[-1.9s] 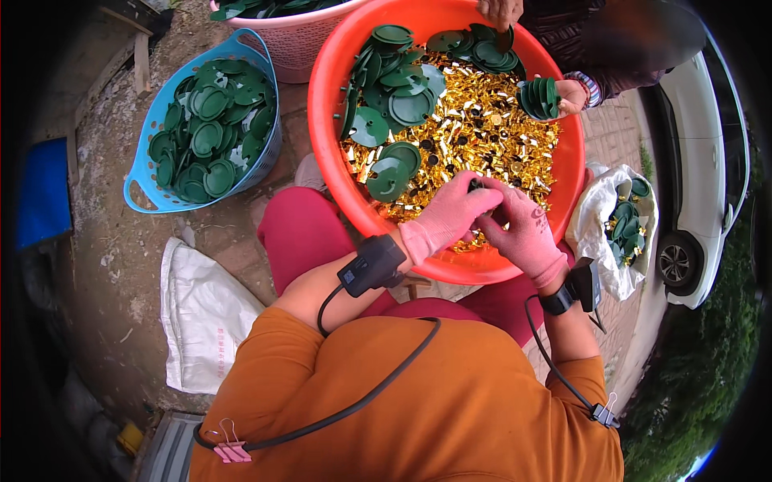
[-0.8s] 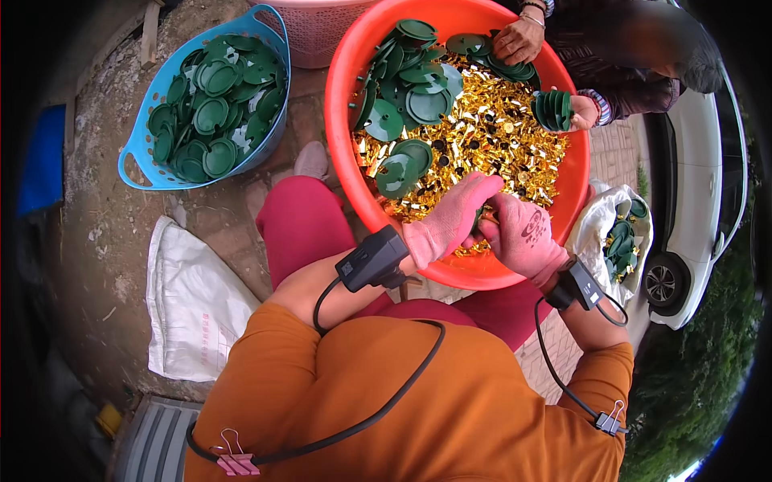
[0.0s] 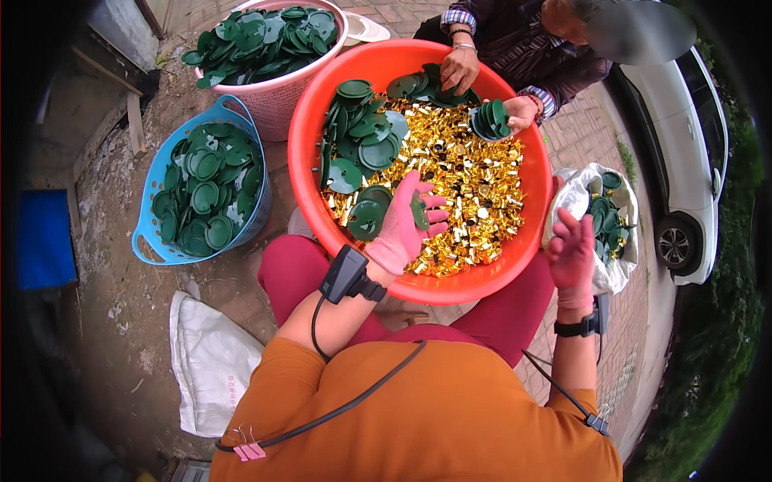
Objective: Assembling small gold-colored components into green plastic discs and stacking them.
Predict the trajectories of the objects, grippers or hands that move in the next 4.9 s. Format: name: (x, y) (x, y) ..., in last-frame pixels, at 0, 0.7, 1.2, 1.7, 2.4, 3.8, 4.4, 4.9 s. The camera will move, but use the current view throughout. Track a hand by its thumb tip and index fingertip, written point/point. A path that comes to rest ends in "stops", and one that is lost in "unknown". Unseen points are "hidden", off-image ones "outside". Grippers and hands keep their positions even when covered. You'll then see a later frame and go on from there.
green plastic disc: (419, 211) (394, 195) (418, 202) (434, 221) (396, 193) (429, 207) (428, 215) (427, 221)
small gold component: hidden hidden hidden hidden hidden (450, 200) (445, 211) (440, 221)
left hand: (411, 171)/(429, 187) (381, 154)/(393, 161) (411, 164)/(423, 175) (440, 183)/(451, 206) (382, 154)/(402, 167) (431, 169)/(445, 185) (441, 194)/(442, 198) (430, 180)/(451, 208)
right hand: (579, 218)/(555, 212) (418, 221)/(427, 203) (466, 212)/(459, 199) (451, 210)/(445, 204) (435, 192)/(427, 182) (451, 210)/(445, 191) (434, 215)/(431, 196) (453, 229)/(440, 201)

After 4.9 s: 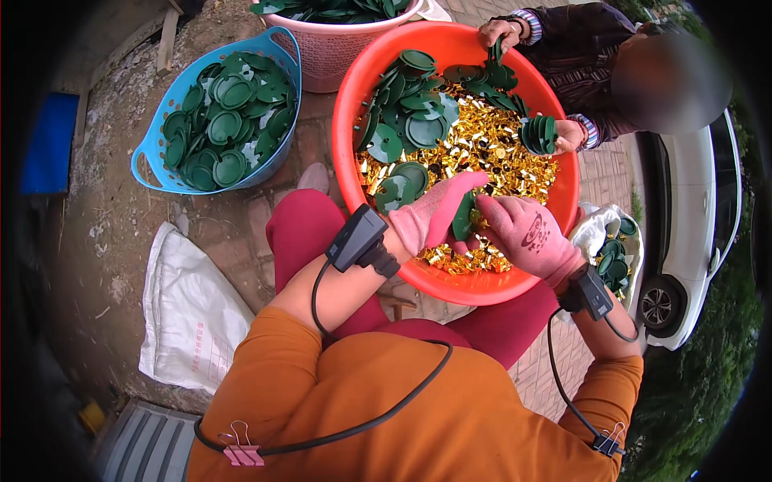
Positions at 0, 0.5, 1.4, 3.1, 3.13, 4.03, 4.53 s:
stack of green plastic discs: hidden hidden (536, 135) (488, 196) (489, 195) (489, 198) (485, 209)
left hand: (479, 176)/(490, 209) (481, 186)/(481, 210) (501, 136)/(489, 142) (488, 177)/(517, 170) (488, 174)/(520, 166) (473, 175)/(508, 178) (479, 188)/(505, 191)
right hand: (488, 231)/(485, 199) (464, 232)/(476, 210) (606, 251)/(591, 234) (467, 226)/(522, 162) (468, 226)/(521, 160) (534, 232)/(529, 221) (520, 218)/(520, 191)

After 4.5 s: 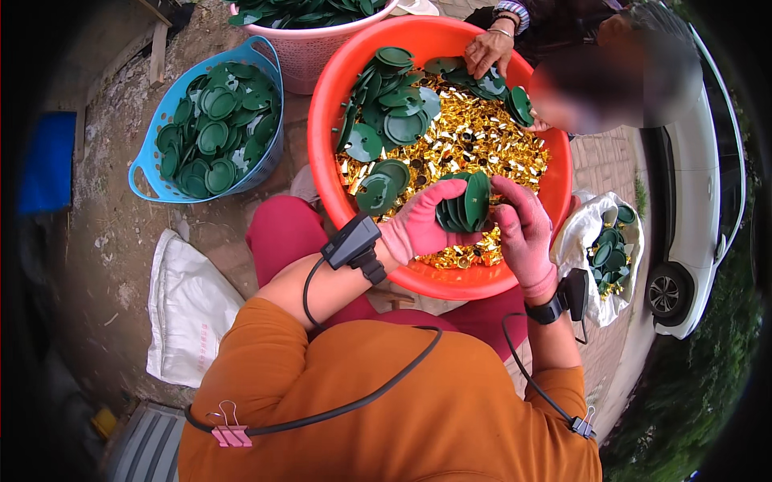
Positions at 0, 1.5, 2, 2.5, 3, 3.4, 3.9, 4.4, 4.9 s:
stack of green plastic discs: (463, 202) (464, 212) (473, 218) (473, 223) (465, 204) (463, 194) (478, 210) (444, 167) (449, 170)
small gold component: (495, 200) hidden (505, 229) (500, 222) (492, 208) (501, 199) hidden hidden hidden
left hand: (455, 181)/(484, 182) (474, 232)/(478, 184) (474, 209)/(495, 192) (465, 196)/(505, 200) (459, 178)/(488, 173) (474, 196)/(475, 160) (486, 228)/(492, 186) (456, 161)/(453, 137) (465, 168)/(462, 142)
right hand: (499, 211)/(498, 182) (489, 209)/(488, 231) (514, 200)/(504, 237) (512, 238)/(506, 195) (491, 229)/(500, 201) (492, 214)/(502, 202) (500, 220)/(493, 239) (567, 242)/(554, 233) (482, 228)/(484, 221)

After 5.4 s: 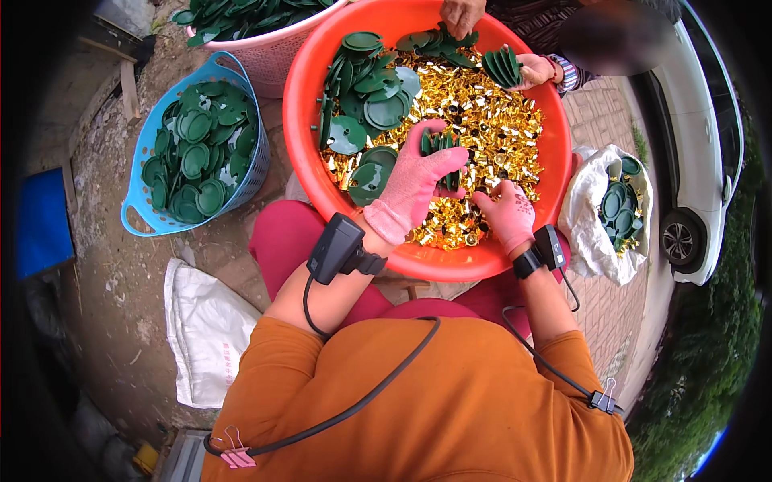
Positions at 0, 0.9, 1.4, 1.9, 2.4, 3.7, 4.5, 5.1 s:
stack of green plastic discs: (440, 157) (451, 173) (455, 178) (458, 180) (452, 170) (451, 186) (453, 171) (453, 166)
left hand: (457, 152)/(446, 127) (466, 166)/(456, 145) (460, 163)/(462, 151) (480, 197)/(470, 162) (469, 179)/(465, 142) (455, 162)/(465, 163) (470, 169)/(462, 144) (430, 140)/(472, 129)
right hand: (482, 196)/(501, 192) (495, 186)/(496, 186) (483, 195)/(485, 167) (480, 204)/(481, 187) (496, 184)/(482, 177) (494, 197)/(496, 174) (479, 176)/(477, 189) (507, 204)/(510, 191)

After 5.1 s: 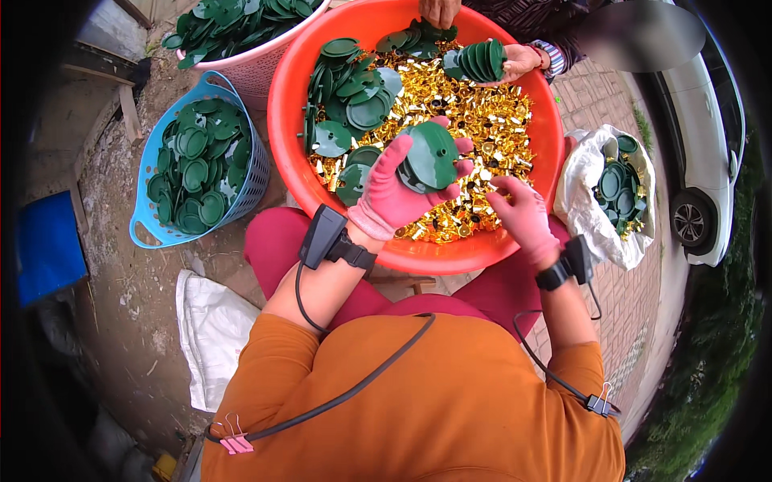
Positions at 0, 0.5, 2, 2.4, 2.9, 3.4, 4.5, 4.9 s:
stack of green plastic discs: (427, 158) (445, 192) (434, 179) (426, 197) (426, 170) (409, 168) (443, 201) (439, 202)
small gold component: hidden (475, 193) (457, 170) hidden hidden hidden hidden hidden
left hand: (400, 135)/(445, 120) (453, 169)/(453, 165) (428, 147)/(449, 153) (428, 158)/(457, 179) (433, 147)/(441, 141) (403, 137)/(422, 136) (450, 168)/(464, 179) (448, 167)/(459, 181)
right hand: (498, 194)/(501, 181) (474, 202)/(473, 187) (467, 188)/(467, 162) (458, 208)/(448, 185) (449, 169)/(449, 169) (543, 204)/(548, 190) (467, 214)/(464, 186) (455, 219)/(461, 198)

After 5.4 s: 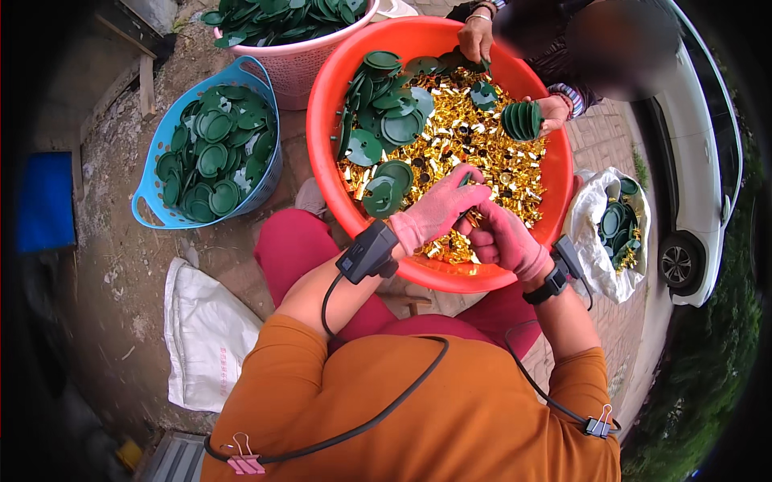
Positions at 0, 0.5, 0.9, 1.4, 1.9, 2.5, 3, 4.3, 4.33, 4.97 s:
stack of green plastic discs: (467, 193) (455, 212) (455, 204) (456, 197) (457, 218) (461, 205) (462, 223) (459, 224) (458, 221) (457, 179)
small gold component: hidden hidden hidden hidden hidden (495, 240) (480, 223) (476, 227) (474, 224) hidden
left hand: (486, 193)/(488, 189) (464, 176)/(481, 205) (458, 168)/(470, 178) (459, 162)/(477, 167) (482, 183)/(475, 187) (481, 203)/(474, 204) (469, 193)/(481, 203) (469, 186)/(483, 223) (469, 184)/(484, 221) (475, 192)/(465, 181)
right hand: (478, 204)/(474, 230) (474, 224)/(482, 211) (489, 204)/(485, 207) (494, 248)/(495, 234) (484, 251)/(494, 237) (487, 246)/(494, 234) (479, 236)/(480, 214) (481, 238)/(471, 211) (482, 236)/(471, 210) (463, 202)/(455, 199)

